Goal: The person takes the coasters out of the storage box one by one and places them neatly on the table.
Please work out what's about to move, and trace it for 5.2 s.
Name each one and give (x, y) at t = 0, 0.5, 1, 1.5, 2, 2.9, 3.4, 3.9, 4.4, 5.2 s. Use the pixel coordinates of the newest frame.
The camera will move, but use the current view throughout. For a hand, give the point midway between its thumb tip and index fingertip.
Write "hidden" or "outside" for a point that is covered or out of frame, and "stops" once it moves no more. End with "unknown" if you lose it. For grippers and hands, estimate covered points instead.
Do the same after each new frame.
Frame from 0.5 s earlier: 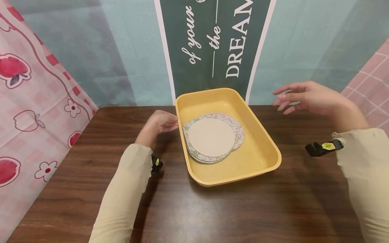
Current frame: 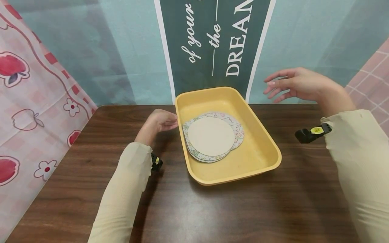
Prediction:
right hand: (272, 82) (255, 85) (246, 99) (235, 107) (232, 113) (230, 117) (231, 118) stops

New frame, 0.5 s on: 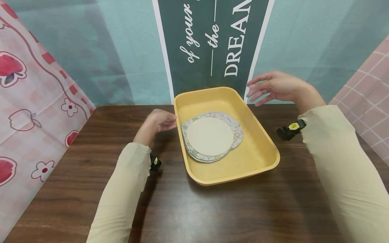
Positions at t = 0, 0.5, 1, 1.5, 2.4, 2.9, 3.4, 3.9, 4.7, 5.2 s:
right hand: (254, 85) (244, 99) (233, 107) (230, 113) (229, 117) (229, 119) (231, 121) (231, 121) stops

